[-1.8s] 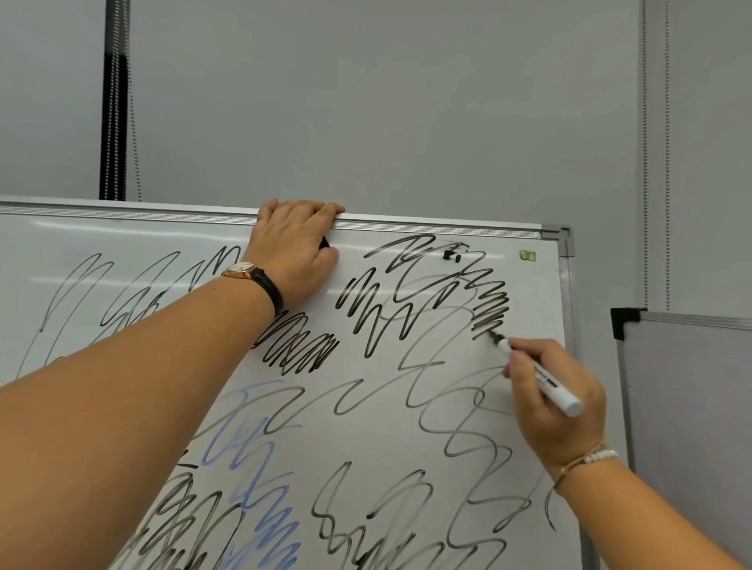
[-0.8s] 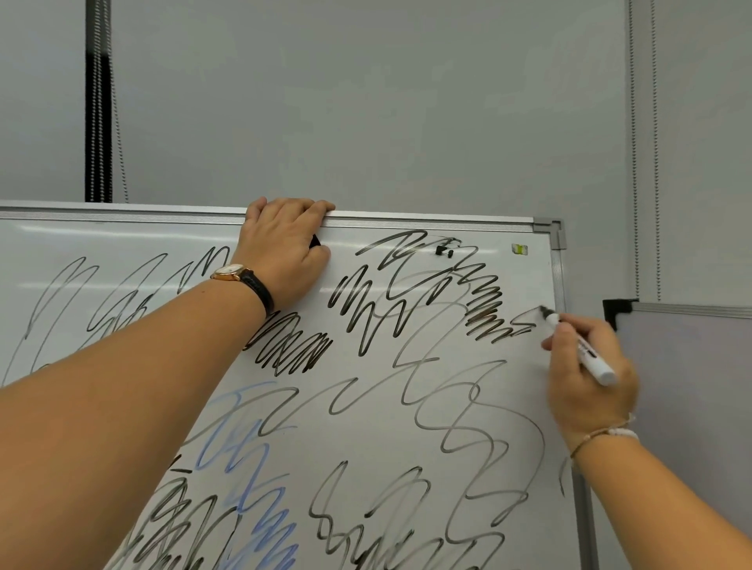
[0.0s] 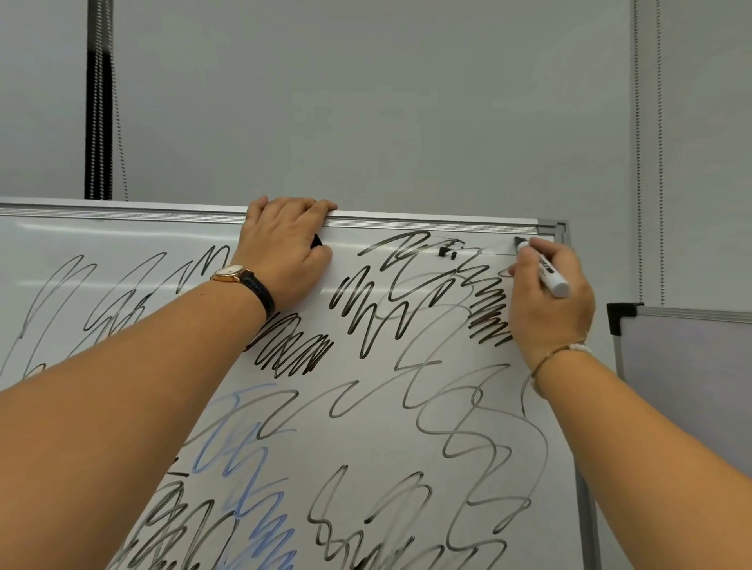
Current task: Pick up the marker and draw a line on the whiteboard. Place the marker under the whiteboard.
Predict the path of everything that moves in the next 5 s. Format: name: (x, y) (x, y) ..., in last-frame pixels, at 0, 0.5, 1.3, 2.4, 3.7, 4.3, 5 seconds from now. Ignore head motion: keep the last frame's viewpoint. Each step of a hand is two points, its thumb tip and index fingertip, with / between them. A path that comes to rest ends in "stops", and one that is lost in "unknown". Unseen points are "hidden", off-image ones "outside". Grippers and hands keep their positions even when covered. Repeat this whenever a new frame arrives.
white labelled marker with black cap: (542, 267) (531, 329) (531, 436) (521, 382) (486, 379) (437, 473) (396, 557)
left hand: (320, 243)/(331, 203) (320, 243)/(331, 203) (320, 243)/(331, 203) (319, 242)/(330, 204) (377, 348)/(386, 343) (380, 513)/(361, 517) outside/(358, 567)
right hand: (527, 246)/(521, 244) (514, 306)/(505, 294) (510, 409)/(503, 393) (504, 360)/(483, 351) (508, 372)/(479, 373) (446, 475)/(450, 478) (402, 564)/(399, 562)

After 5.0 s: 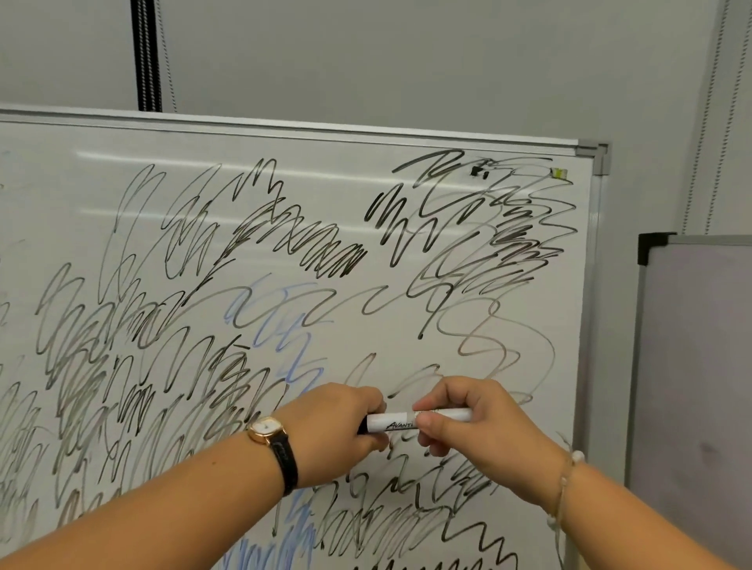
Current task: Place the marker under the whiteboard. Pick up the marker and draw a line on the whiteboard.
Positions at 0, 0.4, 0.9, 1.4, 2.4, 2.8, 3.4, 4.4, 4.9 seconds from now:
white labelled marker with black cap: (411, 421) (379, 567) outside outside outside stops
plain light grey marker with black cap: hidden hidden hidden hidden hidden hidden outside outside (191, 569)
left hand: (393, 428)/(381, 423) outside/(362, 559) outside outside unknown
right hand: (416, 418)/(414, 416) (383, 560)/(380, 540) outside outside unknown

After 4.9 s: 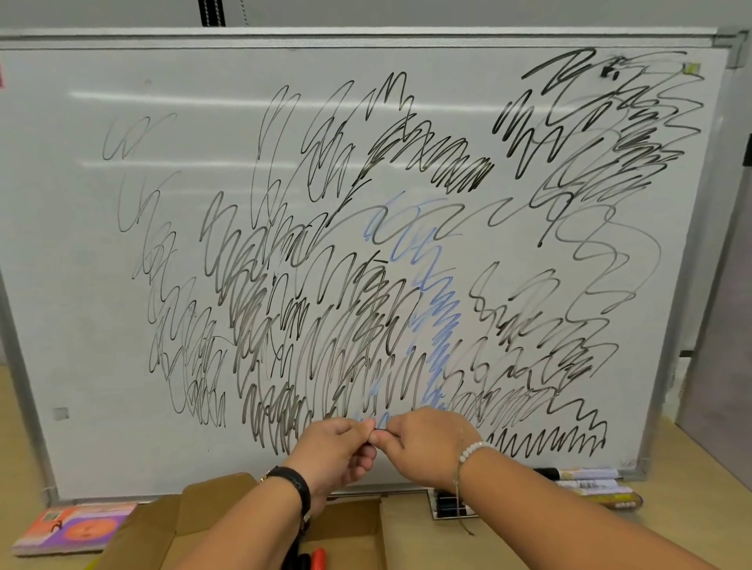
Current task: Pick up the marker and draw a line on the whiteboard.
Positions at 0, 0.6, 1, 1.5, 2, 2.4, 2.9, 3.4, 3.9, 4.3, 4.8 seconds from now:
plain light grey marker with black cap: (375, 429) (406, 392) (388, 365) (387, 368) (391, 407) (388, 407) (390, 396) (432, 393) (464, 384) (458, 422) (438, 494)
left hand: (375, 419)/(380, 439) (340, 406)/(347, 414) (350, 410)/(362, 406) (350, 422)/(351, 404) (371, 464)/(360, 450) (369, 458)/(360, 447) (397, 457)/(371, 444) (353, 414)/(363, 410) (350, 488)/(322, 409) (344, 462)/(326, 418) (352, 489)/(342, 453)
right hand: (368, 427)/(399, 446) (387, 390)/(387, 405) (404, 330)/(396, 340) (400, 340)/(391, 351) (398, 386)/(415, 357) (389, 396)/(379, 378) (392, 389)/(365, 380) (390, 374)/(403, 368) (429, 362)/(431, 351) (423, 400)/(425, 386) (405, 478)/(403, 460)

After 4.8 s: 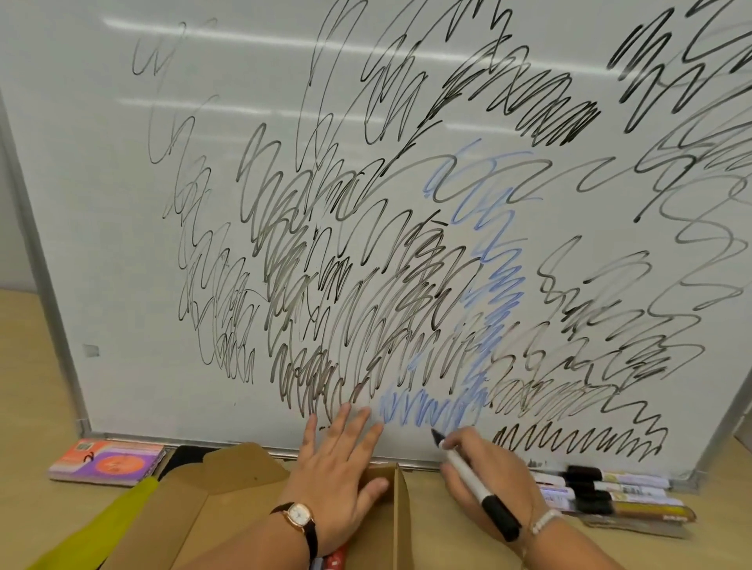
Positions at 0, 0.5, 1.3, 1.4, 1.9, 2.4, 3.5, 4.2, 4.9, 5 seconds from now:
plain light grey marker with black cap: (475, 484) (461, 506) (446, 499) (444, 497) (438, 506) (435, 505) (470, 500) (483, 499) (503, 499) (501, 503)
left hand: (379, 463)/(370, 424) (382, 470)/(370, 438) (382, 469)/(368, 439) (381, 469)/(368, 439) (382, 471)/(368, 442) (382, 474)/(369, 441) (385, 474)/(374, 442) stops
right hand: (441, 462)/(437, 442) (435, 486)/(437, 468) (419, 477)/(421, 458) (417, 480)/(420, 461) (414, 486)/(417, 471) (409, 486)/(409, 466) (441, 482)/(442, 462) (454, 478)/(456, 459) (473, 474)/(475, 455) (473, 482)/(476, 464)

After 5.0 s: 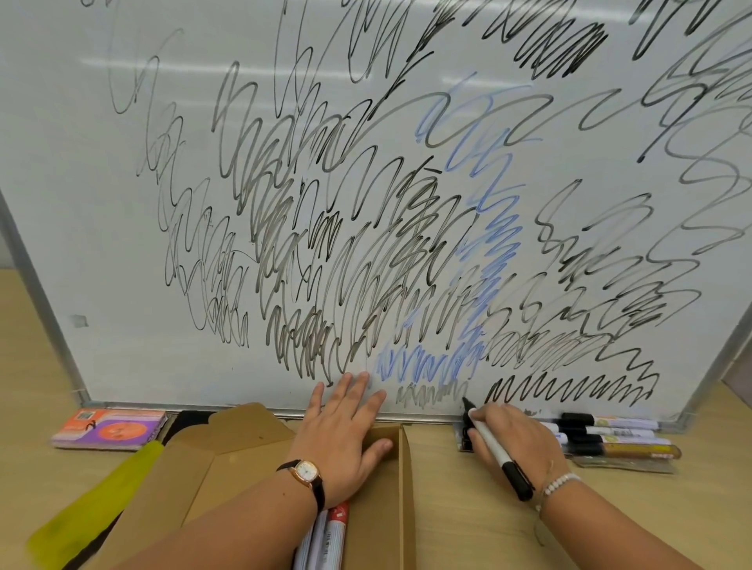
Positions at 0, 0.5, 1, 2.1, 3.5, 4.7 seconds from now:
plain light grey marker with black cap: (497, 449) (504, 445) (515, 445) (503, 448) (481, 449) (456, 448)
left hand: (383, 429)/(371, 404) (385, 432)/(374, 402) (384, 442)/(375, 401) (387, 442)/(378, 404) (390, 434)/(386, 376) (390, 433)/(383, 389)
right hand: (469, 430)/(473, 414) (475, 422)/(484, 412) (484, 425)/(492, 412) (474, 426)/(481, 420) (456, 427)/(462, 425) (430, 431)/(435, 423)

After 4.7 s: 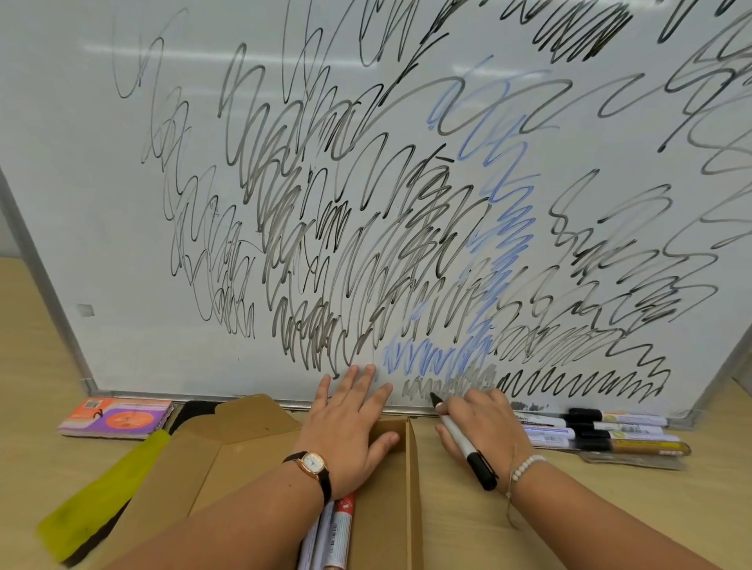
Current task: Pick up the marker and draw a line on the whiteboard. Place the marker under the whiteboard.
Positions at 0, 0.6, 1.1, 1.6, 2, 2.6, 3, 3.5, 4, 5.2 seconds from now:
plain light grey marker with black cap: (463, 442) (443, 441) (436, 431) (450, 429) (453, 407) (481, 420) (581, 382) (619, 400) (590, 394) (529, 428)
left hand: (397, 426)/(389, 382) (397, 426)/(393, 369) (397, 424)/(392, 368) (397, 426)/(391, 370) (402, 432)/(397, 372) (469, 416)/(457, 429) (494, 431)/(496, 417) (545, 430)/(539, 412) (556, 409)/(560, 398) (490, 416)/(495, 402)
right hand: (437, 424)/(442, 416) (418, 424)/(426, 416) (409, 415)/(409, 402) (424, 415)/(427, 408) (459, 400)/(447, 391) (487, 396)/(487, 405) (555, 343)/(554, 379) (592, 378)/(609, 399) (627, 354)/(616, 380) (539, 423)/(532, 409)

